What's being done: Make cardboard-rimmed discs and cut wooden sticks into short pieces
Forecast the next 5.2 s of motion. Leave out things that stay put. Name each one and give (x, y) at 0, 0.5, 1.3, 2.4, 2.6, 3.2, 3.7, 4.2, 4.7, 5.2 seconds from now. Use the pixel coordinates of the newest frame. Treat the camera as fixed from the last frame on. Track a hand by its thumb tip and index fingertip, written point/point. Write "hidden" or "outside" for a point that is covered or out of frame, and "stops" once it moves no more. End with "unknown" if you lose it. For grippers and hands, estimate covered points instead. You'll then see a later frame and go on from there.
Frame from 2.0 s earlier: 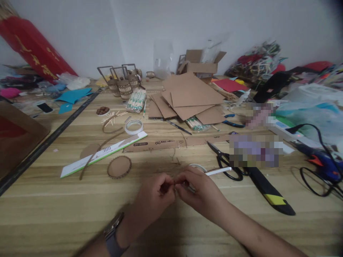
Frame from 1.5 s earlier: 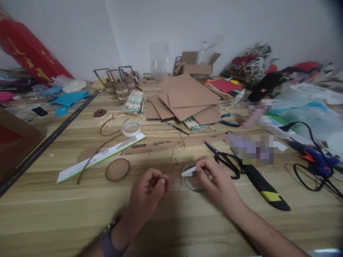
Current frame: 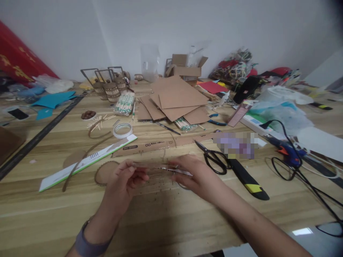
narrow corrugated cardboard strip: (158, 168) (159, 173) (162, 177) (168, 180) (168, 180) (167, 176) (166, 182) (157, 179) (159, 177) (152, 177)
curled white tape backing: hidden hidden (190, 159) (190, 159) (190, 159) (190, 159) (190, 159) (192, 157) (251, 145) (280, 155)
white tape backing strip: (180, 171) (168, 172) (168, 149) (175, 154) (176, 154) (186, 155) (195, 139) (197, 143) (254, 138) hidden
left hand: (140, 168)/(136, 167) (162, 175)/(161, 178) (163, 179)/(160, 177) (167, 183)/(167, 187) (167, 184)/(166, 186) (166, 181)/(164, 178) (161, 186)/(163, 181) (157, 184)/(156, 180) (160, 185)/(157, 178) (155, 176)/(154, 173)
right hand: (173, 174)/(169, 166) (167, 172)/(161, 171) (171, 174)/(167, 177) (171, 183)/(170, 186) (171, 183)/(171, 185) (179, 172)/(177, 169) (200, 144)/(202, 144) (202, 153)/(198, 150) (247, 147)/(239, 148) (196, 184)/(192, 176)

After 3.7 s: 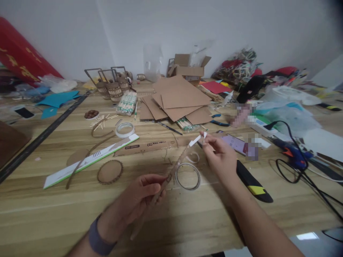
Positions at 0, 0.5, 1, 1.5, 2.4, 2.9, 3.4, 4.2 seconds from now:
narrow corrugated cardboard strip: (167, 181) (158, 179) (160, 177) (153, 176) (153, 175) (151, 172) (150, 174) (149, 175)
thin roll of double-sided tape: (188, 176) (188, 176) (188, 176) (186, 176) (203, 146) stops
curled white tape backing: (194, 156) (193, 157) (252, 146) (280, 154) stops
white tape backing strip: (197, 139) (198, 143) (257, 139) hidden hidden hidden hidden hidden
left hand: (162, 186)/(164, 181) (158, 184)/(157, 179) (161, 185)/(158, 178) (156, 175)/(155, 172) (157, 175)/(155, 171) (154, 174)/(152, 170) stops
right hand: (201, 144)/(203, 144) (204, 153)/(199, 150) (250, 148)/(242, 148) (197, 185)/(193, 176) (162, 164)/(169, 144) (166, 155)/(170, 141) (152, 189)/(146, 169) (191, 206)/(191, 188)

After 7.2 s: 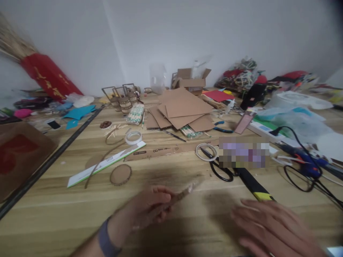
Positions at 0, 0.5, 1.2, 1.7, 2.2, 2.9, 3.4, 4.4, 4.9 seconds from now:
narrow corrugated cardboard strip: (176, 198) (167, 202) (179, 183) (179, 179) (180, 181) (189, 180) (184, 183) stops
plain cardboard disc: (94, 160) (94, 160) (94, 160) (97, 156) (79, 138) (173, 181) (168, 163) (167, 173) (167, 174)
left hand: (173, 199)/(173, 201) (160, 190)/(166, 200) (131, 180)/(130, 162) (102, 159)/(96, 163) (86, 136)/(91, 137) (168, 183)/(163, 189) (163, 179)/(166, 164) (166, 175)/(168, 177) (166, 176)/(168, 178)
right hand: (240, 242)/(226, 224) (185, 194)/(182, 195) (190, 180)/(187, 182) (190, 179)/(188, 182) (190, 180)/(187, 183) stops

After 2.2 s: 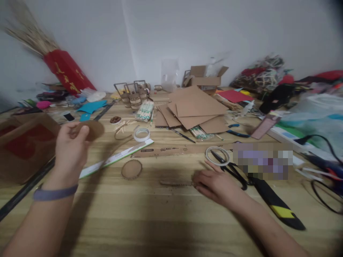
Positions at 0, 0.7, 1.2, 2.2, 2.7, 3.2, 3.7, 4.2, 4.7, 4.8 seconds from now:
narrow corrugated cardboard strip: (188, 183) (196, 184) (191, 186) (191, 185) (190, 186) (190, 185) (190, 185) (187, 186) (178, 186) (178, 186)
plain cardboard disc: (91, 131) (184, 184) (179, 164) (176, 175) (176, 175) (176, 175) (176, 176) (177, 177) (171, 177) (172, 177)
left hand: (97, 130)/(102, 130) (176, 185)/(171, 190) (171, 180)/(174, 165) (173, 176)/(175, 178) (173, 176)/(175, 179) (173, 176)/(175, 179) (174, 177)/(176, 180) (173, 178)/(176, 181) (158, 181)/(163, 178) (157, 182)/(161, 182)
right hand: (198, 183)/(195, 187) (196, 185)/(194, 185) (197, 185)/(194, 185) (198, 185)/(194, 186) (197, 186)/(195, 186) (197, 185)/(194, 186) (197, 186)/(194, 186) (187, 184)/(185, 176) (181, 180)/(181, 182) (181, 180)/(182, 182)

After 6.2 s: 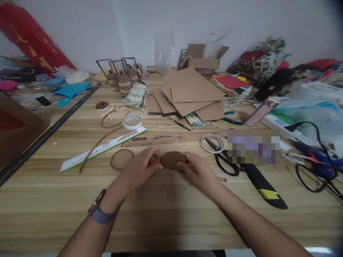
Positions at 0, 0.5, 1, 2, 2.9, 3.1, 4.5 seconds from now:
narrow corrugated cardboard strip: (181, 171) (179, 170) (183, 159) (192, 158) (188, 162) (188, 162) (181, 166)
plain cardboard disc: (173, 160) (161, 151) (152, 148) (161, 155) (168, 166) (168, 167) (165, 163)
left hand: (159, 163)/(160, 152) (163, 152)/(160, 154) (157, 150)/(152, 148) (165, 158)/(161, 154) (170, 169)/(168, 163) (170, 170)/(167, 163) (171, 165)/(172, 161)
right hand: (178, 162)/(179, 167) (180, 173)/(174, 168) (180, 164)/(179, 167) (191, 156)/(190, 155) (182, 163)/(182, 162) stops

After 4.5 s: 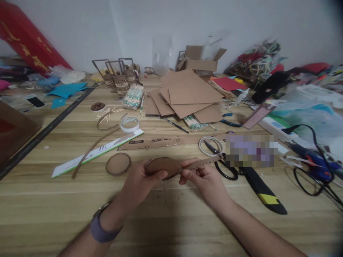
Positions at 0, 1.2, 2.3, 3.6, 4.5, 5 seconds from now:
narrow corrugated cardboard strip: (180, 171) (177, 185) (171, 187) (172, 184) (172, 185) (171, 193)
plain cardboard disc: (162, 168) (167, 177) (171, 184) (173, 181) (173, 180) (172, 177)
left hand: (169, 171)/(170, 165) (169, 183)/(167, 180) (177, 187)/(171, 191) (178, 186)/(167, 192) (171, 182)/(170, 188) (166, 183)/(173, 186)
right hand: (181, 170)/(181, 166) (177, 178)/(186, 189) (180, 179)/(175, 183) (176, 186)/(175, 185) (176, 187)/(174, 178) (180, 193)/(173, 190)

